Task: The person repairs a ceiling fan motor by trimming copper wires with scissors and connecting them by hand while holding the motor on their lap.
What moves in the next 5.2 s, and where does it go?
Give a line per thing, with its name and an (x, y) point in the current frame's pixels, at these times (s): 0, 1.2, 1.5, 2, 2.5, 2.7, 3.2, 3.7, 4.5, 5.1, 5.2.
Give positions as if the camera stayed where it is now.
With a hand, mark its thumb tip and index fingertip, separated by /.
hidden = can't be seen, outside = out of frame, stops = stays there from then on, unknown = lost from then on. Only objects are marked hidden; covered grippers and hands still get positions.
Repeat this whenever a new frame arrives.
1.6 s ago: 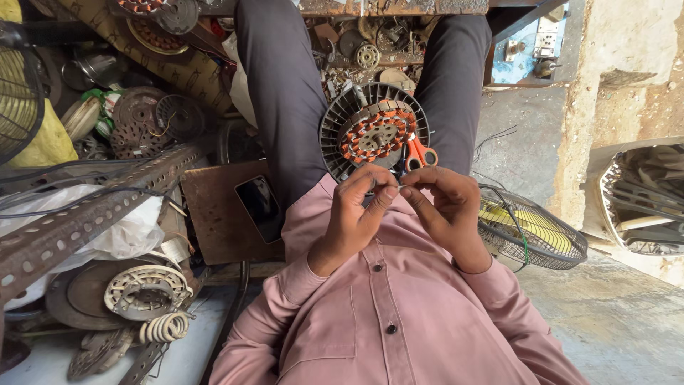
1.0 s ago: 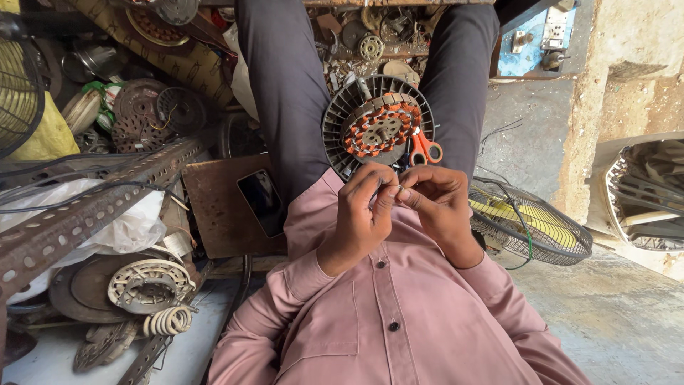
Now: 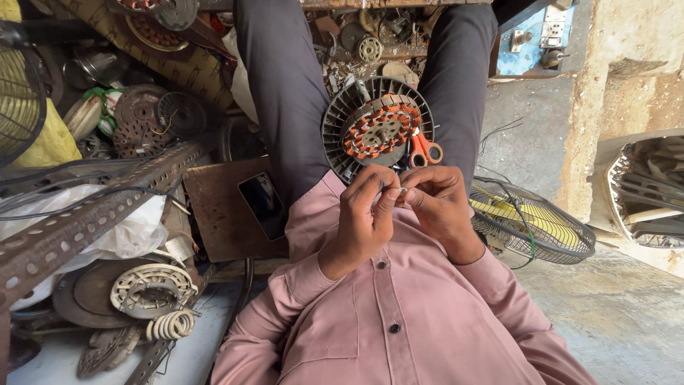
orange-handled scissors: (421, 145) (421, 145) (421, 145) (421, 145) (435, 140) (432, 139) (413, 207) (418, 213) (407, 208) (430, 144) (428, 140)
small white insulation piece: hidden hidden hidden (395, 175) (381, 176) (387, 179) (397, 175) (396, 179) (392, 174) (381, 175) (379, 176)
left hand: (396, 182)/(396, 186) (363, 165)/(360, 163) (340, 159)/(343, 146) (375, 177)/(370, 164) (383, 180)/(380, 172) (383, 180)/(385, 174) (392, 179)/(392, 174) (394, 184)/(393, 179) (390, 178)/(385, 176) (380, 175)/(380, 167) (377, 176)/(375, 173)
right hand: (409, 193)/(406, 188) (425, 159)/(424, 148) (400, 177)/(403, 163) (401, 175)/(407, 176) (439, 158)/(442, 133) (434, 159)/(439, 131) (408, 239)/(407, 202) (416, 231)/(414, 206) (400, 230)/(401, 201) (429, 158)/(438, 159) (433, 155)/(442, 159)

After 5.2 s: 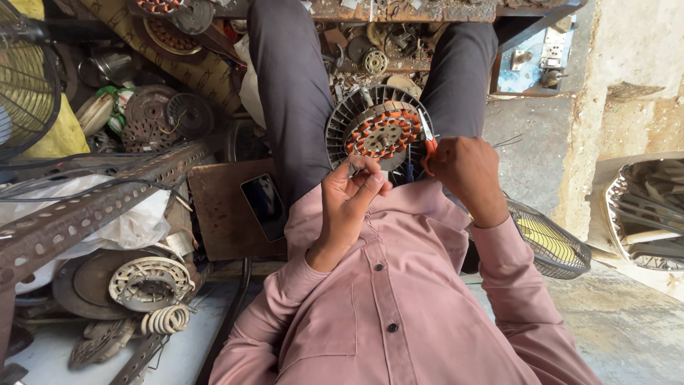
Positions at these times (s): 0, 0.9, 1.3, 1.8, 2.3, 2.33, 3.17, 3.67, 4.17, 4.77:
small white insulation piece: (383, 174) (403, 189) (401, 191) (405, 184) (406, 188) (406, 188) (390, 172) hidden hidden hidden
left hand: (381, 175)/(379, 172) (400, 194)/(390, 193) (395, 190)/(382, 181) (404, 188)/(398, 185) (402, 184)/(403, 186) (403, 183)/(403, 186) (382, 169)/(382, 168) unknown
right hand: (435, 160)/(444, 164) (414, 193)/(409, 187) (404, 197)/(404, 189) (412, 190)/(412, 181) (417, 191)/(414, 182) (419, 193)/(414, 183) (388, 180)/(392, 172) (388, 173)/(385, 161) (451, 166)/(455, 157) (455, 167)/(457, 160)

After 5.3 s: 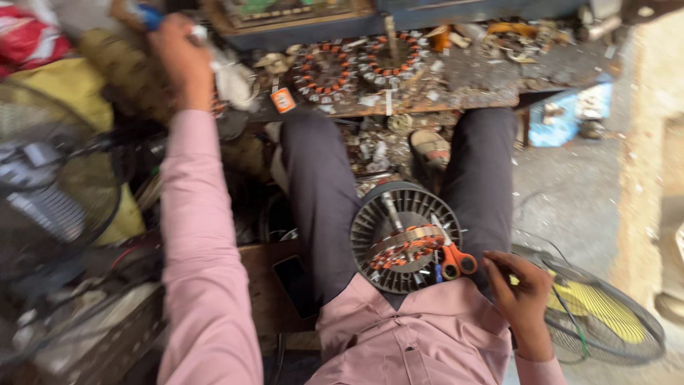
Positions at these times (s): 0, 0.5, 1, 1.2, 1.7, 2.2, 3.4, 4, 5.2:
orange-handled scissors: (453, 255) (453, 255) (459, 250) (465, 245) (455, 324) (426, 326) (435, 327) (443, 323) (450, 242)
small white insulation piece: hidden (431, 284) (414, 286) (407, 286) (392, 287) (407, 299) (412, 299) (415, 308) (426, 316)
left hand: (184, 29)/(181, 23) (414, 280)/(410, 278) (420, 275)/(421, 272) (421, 277)/(420, 273) (393, 286)/(391, 278) (404, 302)/(402, 297) (411, 303)/(401, 275) (411, 305)/(404, 277) (419, 318)/(399, 307)
right hand: (488, 260)/(488, 252) (479, 258)/(479, 251) (458, 269)/(468, 240) (466, 264)/(473, 240) (449, 340)/(448, 311) (422, 354)/(414, 322) (431, 355)/(426, 327) (442, 335)/(439, 320) (437, 311)/(432, 303)

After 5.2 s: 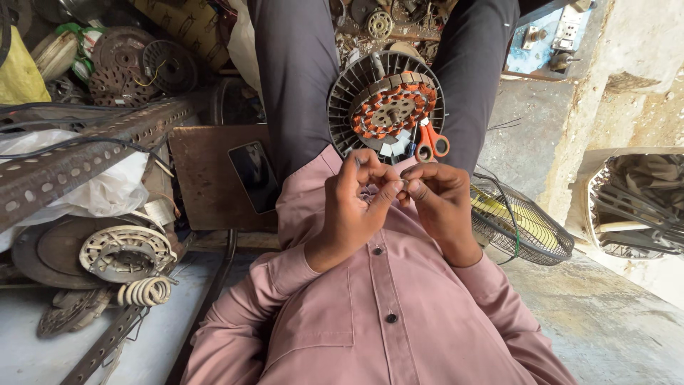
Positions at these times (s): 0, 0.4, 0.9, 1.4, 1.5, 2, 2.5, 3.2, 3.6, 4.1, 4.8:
orange-handled scissors: (427, 136) (427, 136) (427, 136) (427, 136) (427, 136) (427, 136) (427, 136) (427, 136) (435, 130) (456, 183) (408, 203)
small white insulation piece: (404, 184) (406, 185) (405, 177) (405, 181) (405, 180) (395, 172) hidden hidden hidden hidden hidden
small white insulation piece: hidden hidden hidden hidden hidden hidden (401, 147) (405, 152) (335, 131) (373, 151) (395, 166)
left hand: (399, 180)/(381, 165) (401, 183)/(385, 171) (400, 176)/(398, 173) (403, 174)/(402, 176) (403, 174)/(403, 174) (393, 168)/(392, 169) (341, 135)/(344, 128) (400, 161)/(394, 152) (338, 136)/(329, 129) (367, 154)/(366, 151) (392, 171)/(392, 165)
right hand: (414, 184)/(409, 179) (413, 182)/(410, 179) (406, 180)/(409, 175) (414, 184)/(412, 174) (412, 183)/(412, 174) (401, 173)/(404, 166) (411, 153)/(411, 142) (412, 154)/(415, 156) (436, 144)/(445, 120) (442, 197)/(448, 168) (397, 229)/(399, 196)

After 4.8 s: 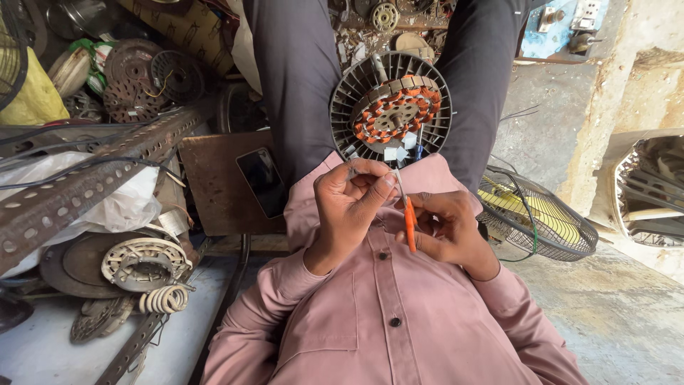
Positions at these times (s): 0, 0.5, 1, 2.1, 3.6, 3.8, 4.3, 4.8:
orange-handled scissors: (408, 210) (412, 209) (411, 213) (439, 127) (433, 133) stops
small white insulation piece: (393, 174) (393, 173) (396, 174) (391, 169) (409, 189) (416, 185) (409, 186) (416, 189)
left hand: (389, 181)/(388, 175) (389, 179)/(388, 175) (393, 177)/(391, 168) (386, 172)/(387, 164) (401, 182)/(395, 170) (405, 182)/(401, 176) (407, 184)/(405, 184) (414, 191)/(409, 189)
right hand: (398, 237)/(399, 203) (402, 229)/(405, 212) (401, 237)/(405, 213) (439, 142)/(452, 139) (409, 196)/(413, 185) (415, 184)/(418, 180) (421, 191)/(417, 185) (422, 193)/(420, 186)

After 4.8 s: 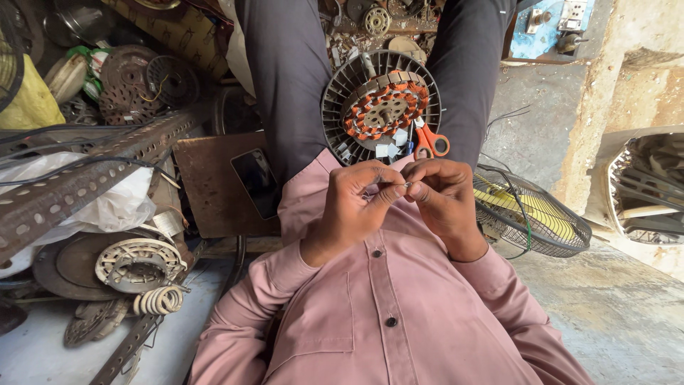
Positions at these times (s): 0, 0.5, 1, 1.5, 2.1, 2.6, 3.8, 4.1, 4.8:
orange-handled scissors: (425, 135) (425, 135) (425, 135) (425, 135) (425, 135) (452, 158) (421, 203) (406, 204) (426, 200)
small white insulation piece: hidden hidden hidden (382, 174) (325, 178) (371, 164) (384, 170) stops
left hand: (404, 187)/(399, 185) (346, 148)/(343, 151) (335, 140)/(334, 133) (381, 177)/(380, 178) (325, 176)/(333, 169) (368, 169)/(366, 160) (383, 170)/(386, 165) (388, 173)/(388, 171) (387, 176)/(385, 164)
right hand: (412, 189)/(411, 182) (412, 151)/(413, 142) (394, 156)/(393, 148) (406, 201)/(407, 182) (431, 157)/(437, 137) (438, 173)/(441, 153) (413, 223)/(412, 202) (398, 228)/(401, 202) (424, 204)/(423, 191)

